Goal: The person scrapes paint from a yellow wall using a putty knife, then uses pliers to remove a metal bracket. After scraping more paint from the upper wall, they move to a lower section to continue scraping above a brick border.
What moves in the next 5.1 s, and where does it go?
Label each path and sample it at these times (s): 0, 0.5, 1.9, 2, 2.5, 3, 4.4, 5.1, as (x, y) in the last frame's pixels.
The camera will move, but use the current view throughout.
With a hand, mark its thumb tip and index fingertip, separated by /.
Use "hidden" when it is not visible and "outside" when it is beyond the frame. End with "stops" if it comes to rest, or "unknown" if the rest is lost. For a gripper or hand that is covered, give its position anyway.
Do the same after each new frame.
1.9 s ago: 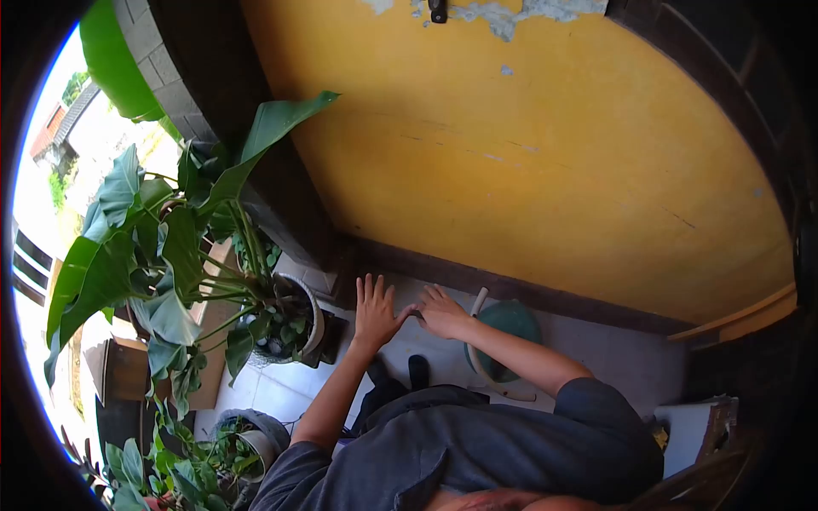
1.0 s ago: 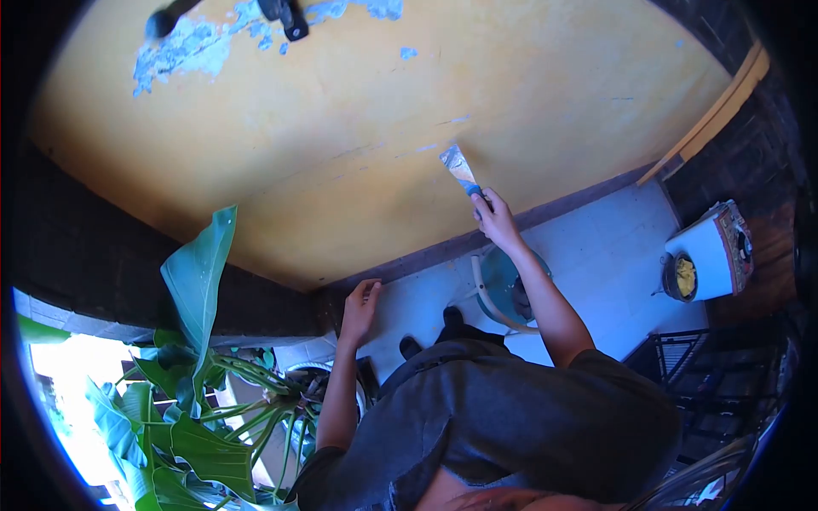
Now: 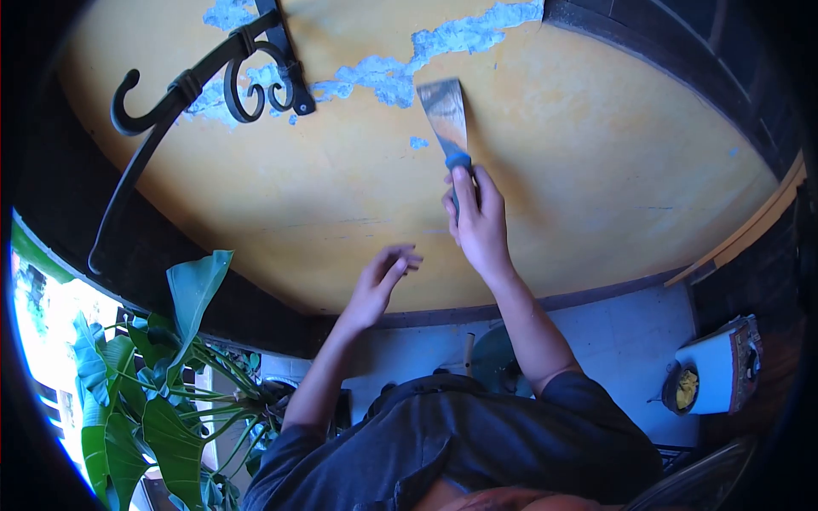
putty knife with blue handle: (452, 138) (441, 108) (414, 118) (417, 140) (434, 136) (449, 120) (466, 118) (450, 153)
left hand: (404, 261)/(412, 247) (466, 154)/(473, 150) (433, 160)/(442, 159) (440, 183)/(445, 176) (453, 181)/(460, 178) (467, 168)/(471, 164) (486, 166)/(487, 163) (472, 190)/(474, 193)
right hand: (456, 170)/(448, 190) (449, 145)/(443, 164) (416, 155)/(405, 168) (419, 168)/(407, 183) (440, 159)/(427, 183) (453, 154)/(438, 173) (472, 151)/(456, 168) (456, 181)/(448, 200)

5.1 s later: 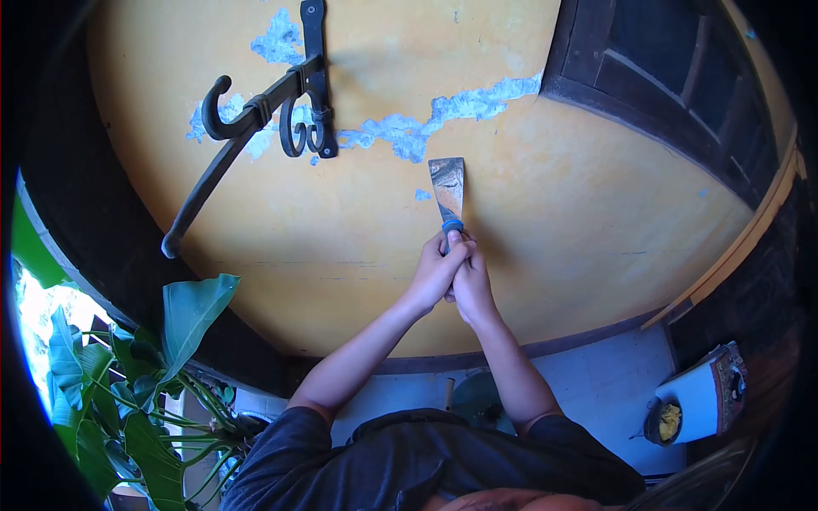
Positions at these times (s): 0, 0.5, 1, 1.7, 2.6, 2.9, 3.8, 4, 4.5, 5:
putty knife with blue handle: (450, 206) (443, 219) (435, 190) (409, 200) (374, 189) (369, 176) (371, 188) (367, 158) (377, 197) (291, 166)
left hand: (468, 240)/(468, 242) (460, 252)/(464, 251) (452, 227)/(458, 226) (427, 234)/(432, 231) (389, 221)/(407, 221) (381, 206)/(402, 208) (384, 218)/(400, 226) (380, 191)/(398, 201) (384, 229)/(398, 238) (296, 195)/(317, 204)
right hand: (455, 231)/(446, 248) (449, 240)/(439, 249) (440, 216)/(432, 234) (412, 227)/(405, 235) (376, 225)/(382, 216) (374, 212)/(375, 205) (372, 224)/(369, 219) (371, 202)/(367, 202) (380, 236)/(372, 236) (295, 199)/(293, 208)

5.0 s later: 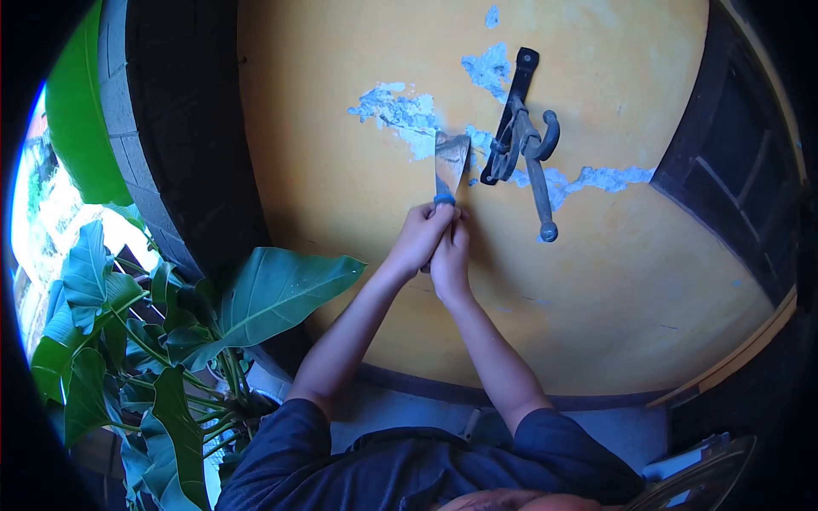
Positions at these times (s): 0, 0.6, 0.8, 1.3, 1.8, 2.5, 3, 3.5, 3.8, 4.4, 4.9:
putty knife with blue handle: (447, 179) (466, 47) (460, 77) (456, 77) (369, 58) (289, 19) (257, 87) (274, 94) (254, 70) (334, 149) (530, 322)
left hand: (452, 207)/(461, 220) (451, 82)/(467, 103) (446, 104)/(462, 127) (438, 109)/(464, 134) (378, 203)/(404, 188) (382, 325)/(384, 329) (355, 349)/(359, 351) (357, 360)/(361, 362) (354, 363)/(357, 365) (358, 364)/(362, 368) (371, 357)/(375, 364)
right hand: (444, 210)/(432, 216) (464, 75)/(431, 94) (460, 105)/(426, 117) (457, 110)/(432, 117) (376, 78)/(385, 110) (298, 34)/(310, 69) (260, 100)/(278, 115) (277, 106)/(299, 122) (257, 82)/(281, 95) (335, 166)/(351, 185) (532, 336)/(519, 346)

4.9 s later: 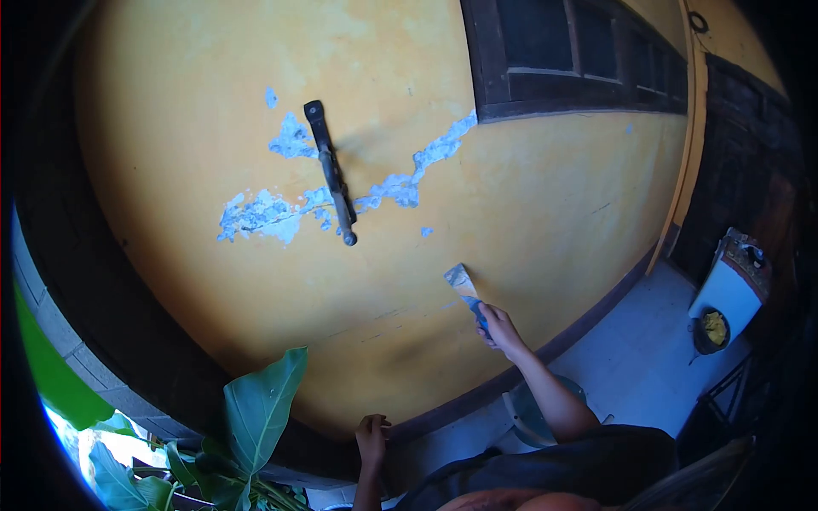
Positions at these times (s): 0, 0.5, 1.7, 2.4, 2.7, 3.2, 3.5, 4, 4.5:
putty knife with blue handle: (470, 298) (511, 224) (497, 178) (501, 159) (504, 163) (497, 157) (498, 154) (500, 142) (499, 157)
left hand: (376, 415)/(384, 418) (345, 297)/(318, 263) (303, 273)/(324, 286) (308, 292)/(329, 286) (304, 288)/(324, 287) (297, 284)/(317, 290) (299, 279)/(317, 291) (304, 274)/(324, 286) (303, 277)/(322, 286)
right hand: (480, 307)/(478, 322) (522, 250)/(527, 230) (505, 205)/(507, 178) (513, 184)/(512, 159) (516, 184)/(513, 163) (508, 179)/(505, 158) (511, 176)/(505, 158) (508, 165)/(509, 140) (507, 181)/(508, 153)

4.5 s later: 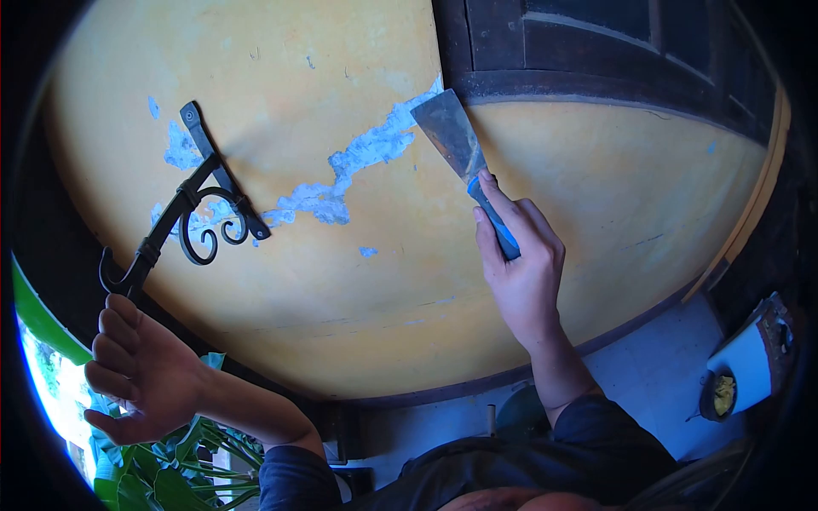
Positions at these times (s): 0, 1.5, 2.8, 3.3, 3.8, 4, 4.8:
putty knife with blue handle: (470, 172) (470, 179) (472, 165) (471, 157) (468, 113) (473, 146) (490, 112)
right hand: (480, 216)/(485, 171) (478, 218)/(485, 177) (480, 204)/(486, 163) (482, 194)/(487, 157) (478, 155)/(485, 117) (482, 181)/(488, 144) (505, 142)/(504, 113)

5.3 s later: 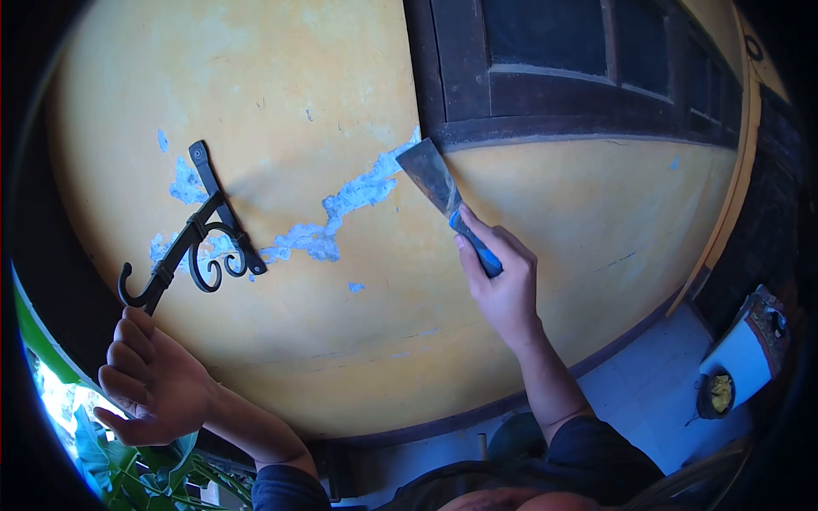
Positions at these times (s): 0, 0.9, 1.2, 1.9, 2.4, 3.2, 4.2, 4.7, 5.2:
putty knife with blue handle: (451, 208) (445, 239) (447, 260) (436, 247) (437, 252) (407, 244) (408, 238) (395, 230) (397, 245)
left hand: (101, 402)/(142, 395) (100, 404)/(137, 396) (105, 411)/(139, 397) (106, 414)/(135, 399) (110, 419)/(132, 398) (113, 434)/(120, 398) (112, 430)/(139, 401) (117, 421)/(142, 395) (117, 423)/(140, 395)
right hand: (462, 243)/(465, 207) (455, 270)/(455, 235) (462, 289)/(460, 255) (449, 275)/(446, 245) (447, 275)/(445, 247) (423, 274)/(413, 246) (422, 267)/(415, 238) (413, 264)/(407, 232) (413, 273)/(405, 244)

